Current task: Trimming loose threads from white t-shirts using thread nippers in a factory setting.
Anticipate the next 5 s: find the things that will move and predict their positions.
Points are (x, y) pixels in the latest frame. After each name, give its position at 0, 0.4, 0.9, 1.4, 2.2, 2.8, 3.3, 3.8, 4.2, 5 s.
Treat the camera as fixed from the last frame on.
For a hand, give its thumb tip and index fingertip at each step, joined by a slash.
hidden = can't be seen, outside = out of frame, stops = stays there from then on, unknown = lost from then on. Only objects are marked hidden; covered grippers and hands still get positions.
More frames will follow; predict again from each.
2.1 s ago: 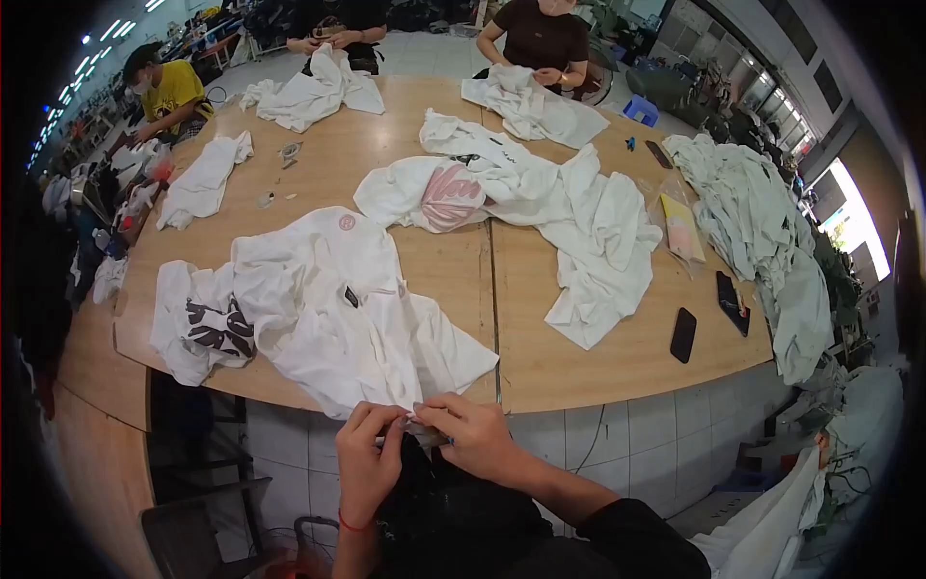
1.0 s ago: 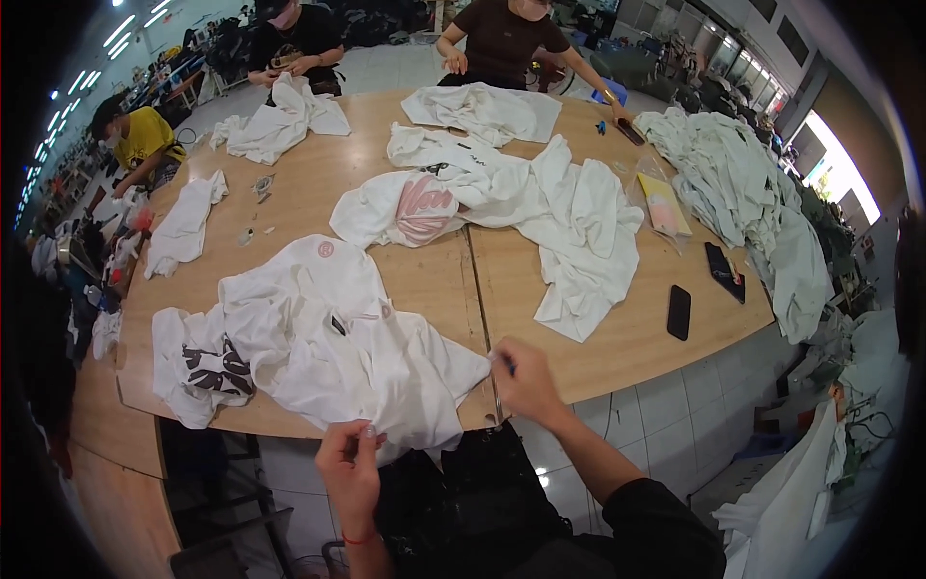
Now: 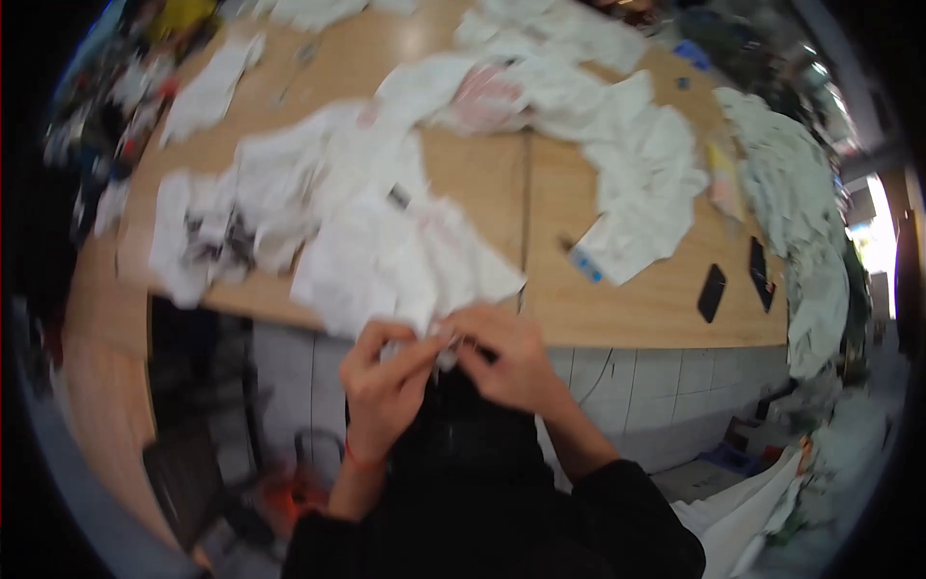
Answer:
white t-shirt with pink lettering and black label: (402, 261) (380, 278) (383, 281) (387, 282) (388, 278) (386, 282) (386, 281) (388, 279) stops
left hand: (427, 351)/(443, 331) (406, 360)/(366, 311) (425, 356)/(413, 326) (433, 364)/(410, 328) (415, 363)/(384, 328) (428, 369)/(401, 334) (434, 375)/(414, 340) (414, 360)/(396, 330) (417, 359)/(402, 330) (336, 327)/(331, 308)
right hand: (457, 345)/(446, 323) (477, 328)/(477, 324) (475, 342)/(470, 339) (461, 357)/(454, 359) (464, 350)/(468, 343) (451, 366)/(457, 359) (449, 355)/(452, 352) (478, 359)/(485, 359) (463, 361)/(474, 351) (527, 339)/(526, 329)

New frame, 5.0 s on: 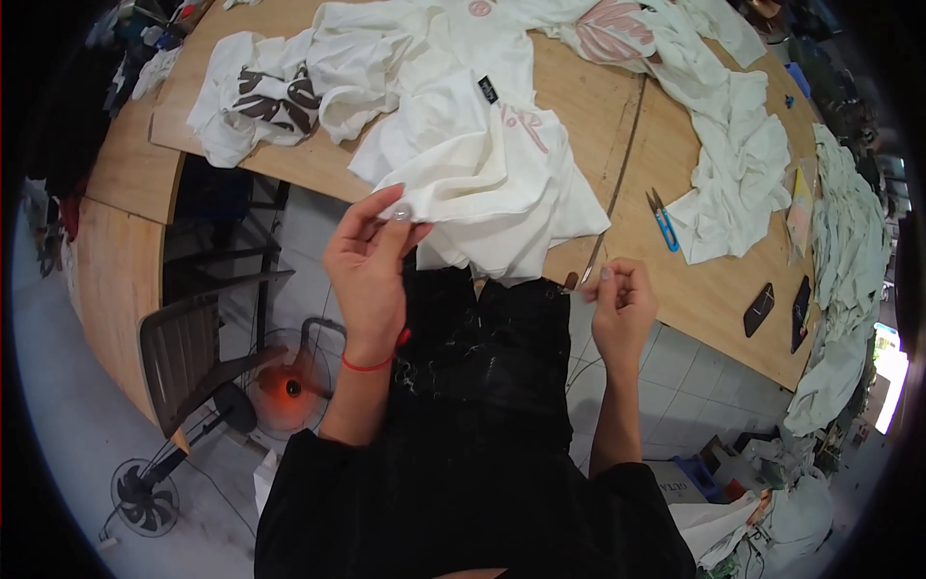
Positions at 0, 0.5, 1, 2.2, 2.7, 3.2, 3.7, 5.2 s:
left hand: (397, 215)/(395, 192) (455, 258)/(448, 219) (472, 255)/(472, 239) (482, 264)/(492, 261) (484, 265)/(494, 259) (465, 259)/(475, 253) (479, 256)/(490, 248) (481, 254)/(493, 250)
right hand: (592, 282)/(594, 271) (515, 254)/(506, 238) (539, 253)/(539, 228) (520, 250)/(526, 247) (519, 263)/(517, 259) (557, 258)/(552, 260) (522, 270)/(532, 248) (539, 256)/(538, 262)

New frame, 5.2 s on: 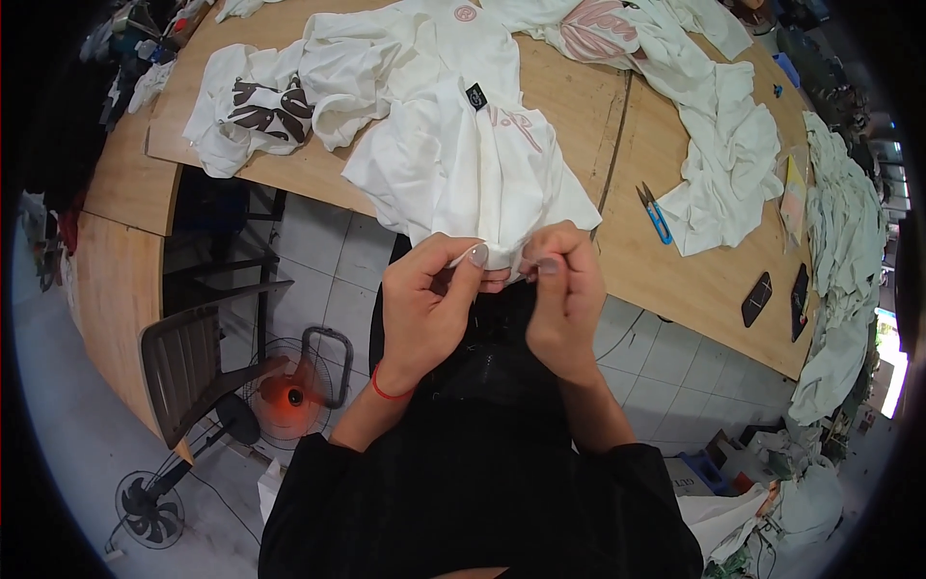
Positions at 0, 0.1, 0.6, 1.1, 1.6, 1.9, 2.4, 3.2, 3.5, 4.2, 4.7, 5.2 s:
white t-shirt with pink lettering and black label: (469, 174) (468, 174) (469, 172) (469, 174) (468, 169) (465, 174) (470, 166) (476, 167) (487, 160) (485, 159) (472, 168) (463, 163)
left hand: (478, 251)/(490, 247) (470, 246)/(484, 242) (482, 255)/(492, 249) (410, 222)/(428, 215) (452, 251)/(455, 240) (465, 248)/(470, 243) (473, 252)/(480, 245) (481, 257)/(485, 255) (509, 255)/(515, 252) (498, 269)/(510, 255) (487, 264)/(502, 242) (491, 251)/(493, 225)
right hand: (535, 251)/(534, 257) (559, 249)/(555, 249) (520, 266)/(527, 260) (578, 253)/(578, 260) (506, 250)/(500, 239) (540, 243)/(537, 241) (506, 251)/(505, 240) (509, 246)/(509, 250) (548, 231)/(533, 237) (522, 272)/(517, 250) (527, 263)/(536, 260) (539, 257)/(538, 248)

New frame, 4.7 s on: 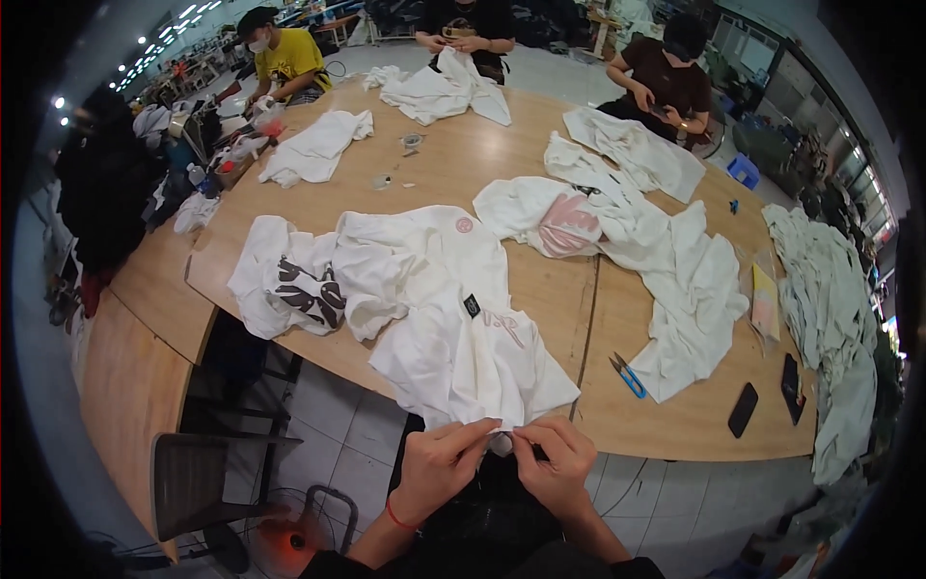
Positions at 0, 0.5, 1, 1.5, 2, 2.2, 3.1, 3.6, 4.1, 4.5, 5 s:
left hand: (485, 436)/(495, 420) (488, 426)/(489, 408) (483, 439)/(484, 415) (486, 445)/(487, 419) (483, 447)/(485, 422) (483, 445)/(487, 420) (473, 439)/(476, 416) (477, 442)/(480, 418) (442, 422)/(446, 408) (469, 427)/(469, 406) (471, 413)/(474, 417)
right hand: (515, 433)/(520, 431) (524, 428)/(522, 422) (531, 429)/(531, 421) (517, 432)/(515, 428) (503, 435)/(509, 429) (505, 432)/(510, 428) (558, 423)/(555, 424) (512, 438)/(511, 432) (549, 429)/(550, 428) (513, 422)/(506, 404) (511, 413)/(512, 414)

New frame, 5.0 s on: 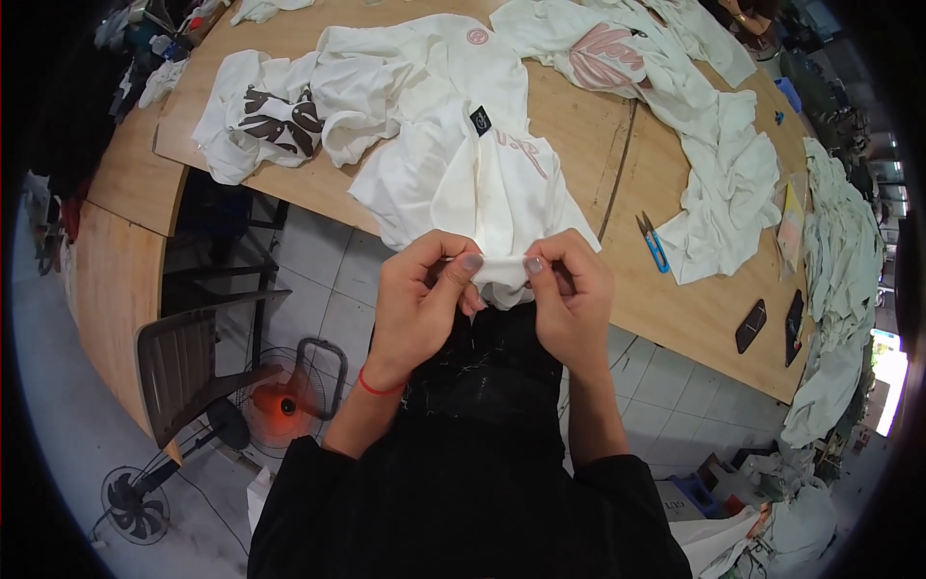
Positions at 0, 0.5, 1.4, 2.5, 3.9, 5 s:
left hand: (476, 257)/(479, 262) (483, 271)/(492, 267) (472, 270)/(483, 269) (474, 280)/(482, 281) (480, 271)/(495, 272) (476, 275)/(485, 275)
right hand: (526, 262)/(527, 263) (543, 260)/(541, 248) (558, 269)/(563, 261) (548, 273)/(545, 280) (512, 276)/(515, 268) (536, 284)/(544, 272)

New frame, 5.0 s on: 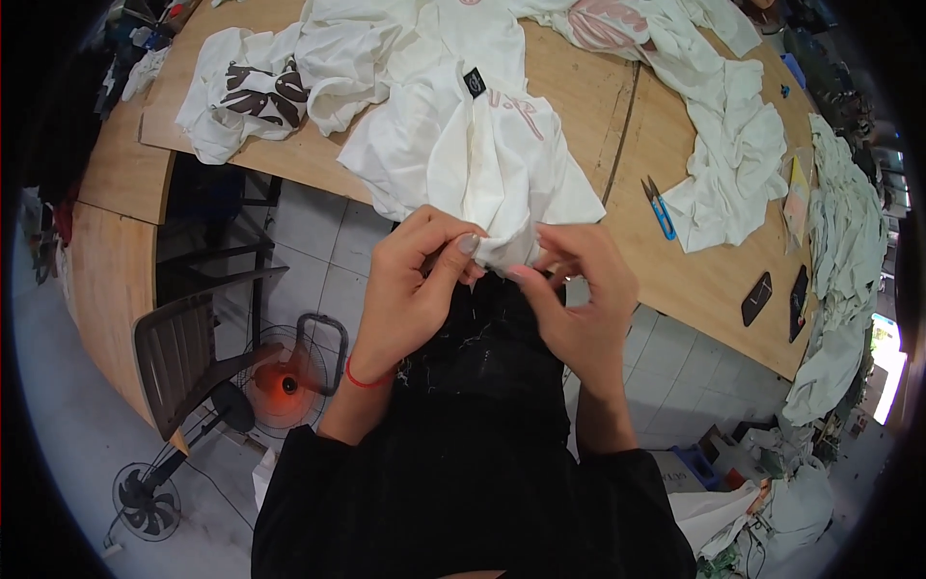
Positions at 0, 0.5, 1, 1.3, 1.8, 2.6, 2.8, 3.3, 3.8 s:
left hand: (473, 240)/(482, 239) (477, 235)/(483, 226) (453, 228)/(456, 214) (469, 251)/(473, 242) (456, 239)/(467, 226) (464, 245)/(472, 233) (475, 245)/(484, 232) (464, 238)/(474, 232) (469, 240)/(476, 238)
right hand: (539, 248)/(548, 235) (527, 253)/(535, 245) (546, 242)/(549, 211) (507, 248)/(509, 243) (547, 243)/(545, 241) (516, 234)/(509, 225) (527, 237)/(523, 218) (555, 234)/(557, 234) (515, 263)/(516, 267)

